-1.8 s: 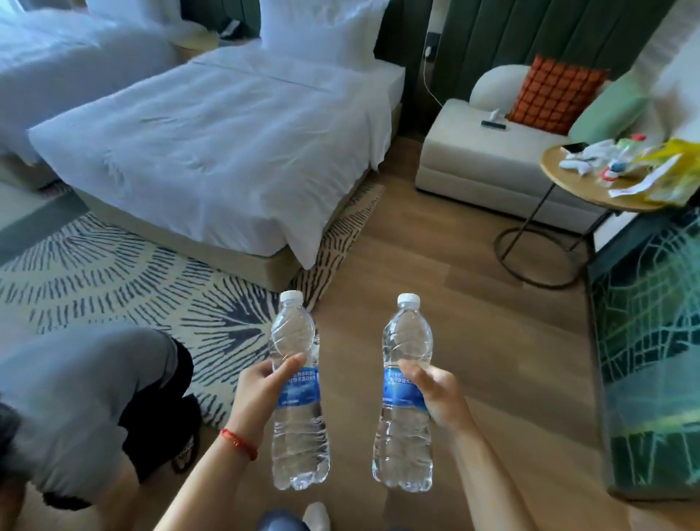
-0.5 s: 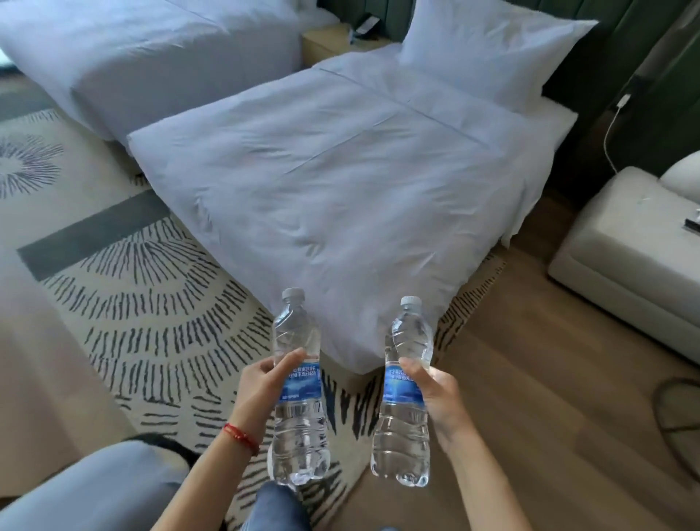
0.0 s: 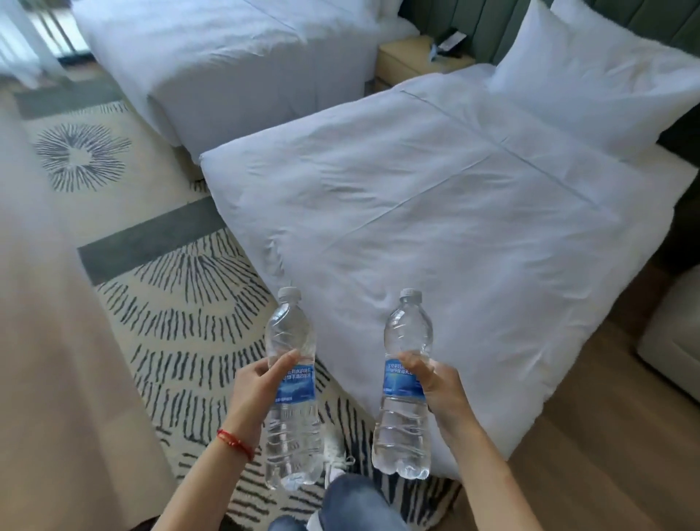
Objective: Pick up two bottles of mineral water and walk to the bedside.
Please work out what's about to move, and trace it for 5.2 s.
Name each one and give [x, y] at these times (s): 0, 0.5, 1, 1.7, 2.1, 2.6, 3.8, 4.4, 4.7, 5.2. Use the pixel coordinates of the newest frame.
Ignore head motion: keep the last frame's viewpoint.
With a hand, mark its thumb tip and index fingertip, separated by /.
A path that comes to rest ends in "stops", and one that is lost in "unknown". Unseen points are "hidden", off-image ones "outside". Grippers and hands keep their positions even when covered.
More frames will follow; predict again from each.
clear water bottle with blue label: [292, 390] [206, 248] [88, 188] [52, 89] [77, 42] [137, 12] outside outside outside outside
clear water bottle with blue label: [405, 384] [294, 223] [170, 161] [115, 72] [133, 35] [176, 20] [290, 11] outside outside outside
left hand: [300, 354]/[304, 363] [205, 222]/[208, 234] [83, 163]/[89, 179] [48, 71]/[54, 82] [70, 18]/[82, 43] outside/[145, 14] outside outside outside outside
right hand: [390, 357]/[392, 366] [282, 207]/[286, 217] [156, 146]/[163, 156] [104, 60]/[110, 69] [126, 25]/[130, 33] [180, 12]/[178, 16] [297, 2]/[297, 10] outside outside outside

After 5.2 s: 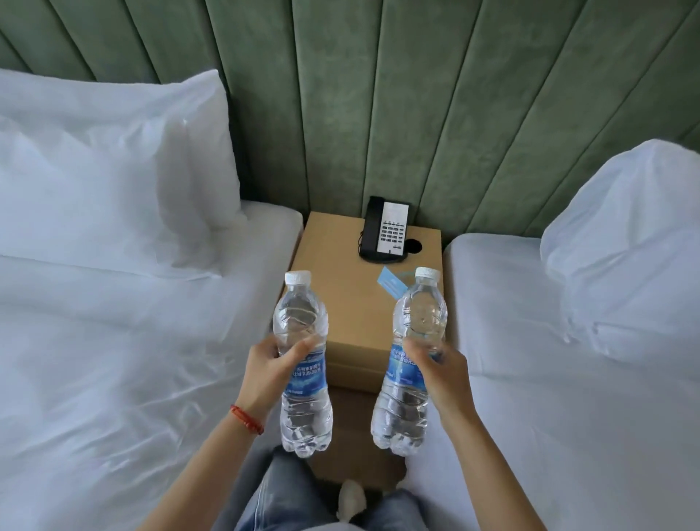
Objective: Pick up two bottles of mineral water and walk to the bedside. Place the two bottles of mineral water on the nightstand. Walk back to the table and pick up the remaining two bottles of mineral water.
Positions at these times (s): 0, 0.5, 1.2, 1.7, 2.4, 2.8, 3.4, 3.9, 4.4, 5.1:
clear water bottle with blue label: [303, 367] [303, 258] [309, 229] [313, 236] [318, 251] stops
clear water bottle with blue label: [410, 365] [371, 257] [354, 234] [358, 240] [358, 255] stops
left hand: [324, 341]/[316, 341] [315, 238]/[316, 241] [320, 224]/[316, 222] [324, 236]/[317, 233] [325, 259]/[318, 243] [326, 258]/[318, 242] [313, 253]/[307, 243] [302, 267]/[297, 262] [307, 293]/[293, 283] [205, 446]/[193, 466]
right hand: [403, 343]/[403, 345] [362, 246]/[368, 242] [342, 234]/[355, 227] [345, 244]/[360, 237] [344, 266]/[359, 247] [344, 271]/[358, 251] [350, 257]/[365, 248] [339, 270]/[342, 266] [331, 270]/[325, 261] [234, 383]/[209, 371]

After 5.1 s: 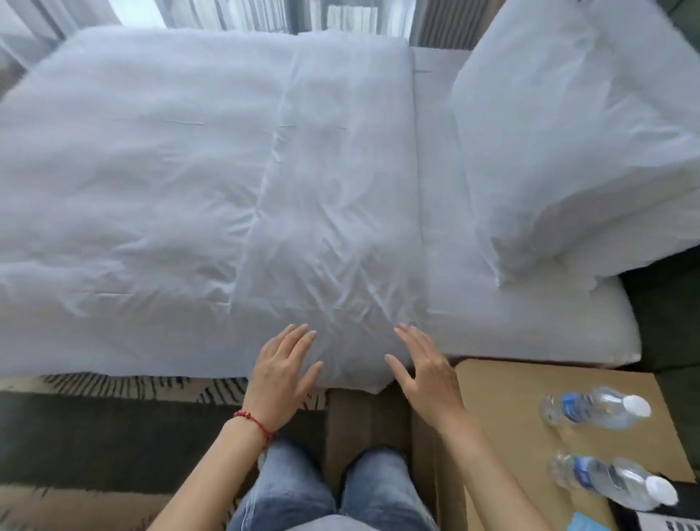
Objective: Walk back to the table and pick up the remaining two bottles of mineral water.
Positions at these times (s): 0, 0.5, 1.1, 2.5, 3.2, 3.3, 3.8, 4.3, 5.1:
left hand: [325, 353]/[314, 339] [30, 367]/[52, 362] outside outside outside unknown
right hand: [387, 356]/[394, 325] [158, 345]/[164, 314] outside outside outside outside unknown

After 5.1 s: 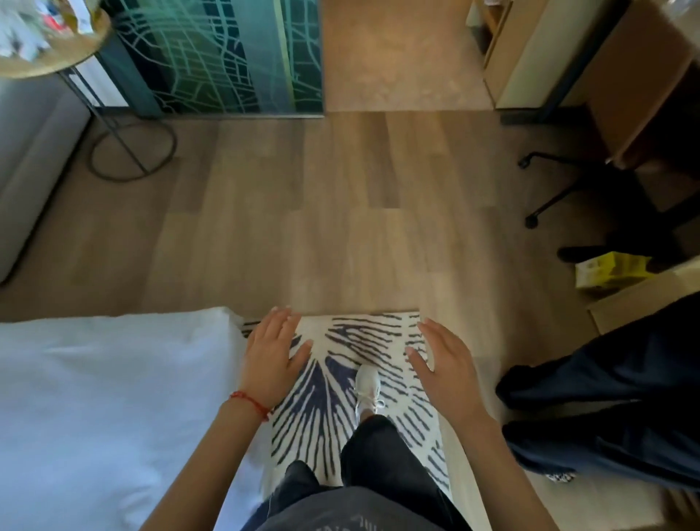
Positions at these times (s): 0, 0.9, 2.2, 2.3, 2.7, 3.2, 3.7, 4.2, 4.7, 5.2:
left hand: [311, 336]/[297, 318] [340, 79]/[334, 67] outside outside outside outside outside outside outside outside
right hand: [410, 349]/[418, 324] [405, 90]/[415, 86] outside outside outside outside outside outside outside outside

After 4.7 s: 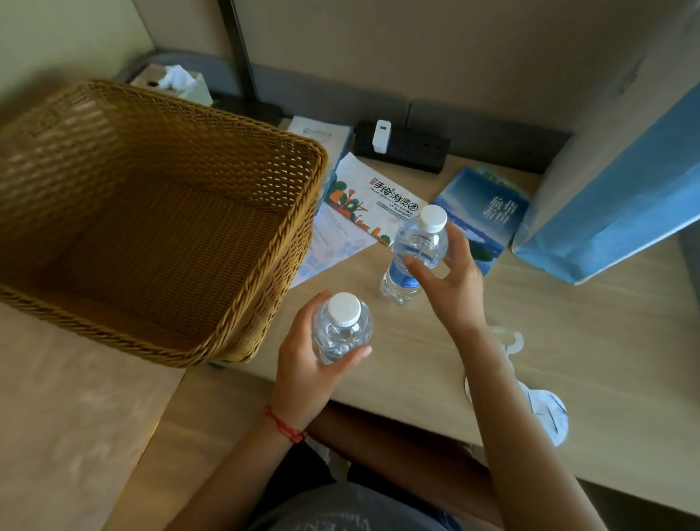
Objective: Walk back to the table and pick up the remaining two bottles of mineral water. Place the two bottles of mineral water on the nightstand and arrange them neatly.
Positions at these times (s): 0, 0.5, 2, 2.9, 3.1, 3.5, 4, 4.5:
clear water bottle with blue label: [341, 328] [341, 329] outside hidden hidden hidden hidden hidden
clear water bottle with blue label: [413, 255] [412, 262] outside hidden hidden hidden hidden hidden
left hand: [368, 345]/[332, 295] [376, 341]/[339, 297] outside unknown
right hand: [405, 257]/[437, 220] [397, 263]/[426, 225] outside unknown

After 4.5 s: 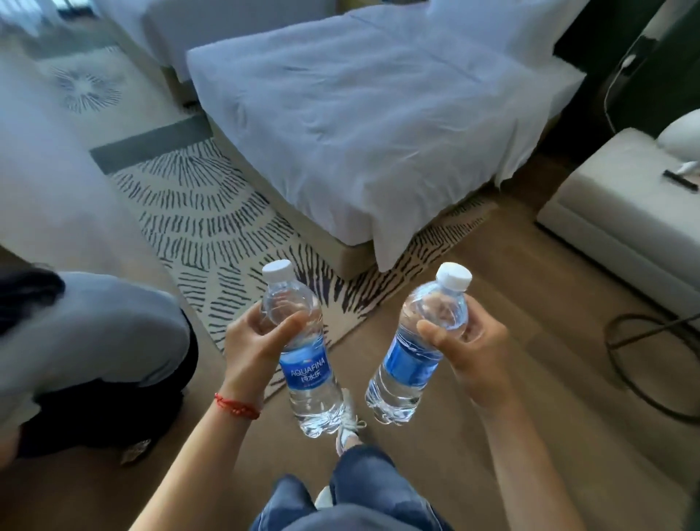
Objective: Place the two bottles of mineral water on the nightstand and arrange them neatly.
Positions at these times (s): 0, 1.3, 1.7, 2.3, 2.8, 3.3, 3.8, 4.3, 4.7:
clear water bottle with blue label: [303, 350] [136, 36] [119, 2] outside outside outside outside outside outside
clear water bottle with blue label: [418, 346] [204, 40] outside outside outside outside outside outside outside
left hand: [309, 317]/[302, 304] [134, 18]/[134, 27] outside outside outside outside outside outside outside
right hand: [418, 327]/[425, 295] [203, 38]/[205, 20] outside outside outside outside outside outside outside

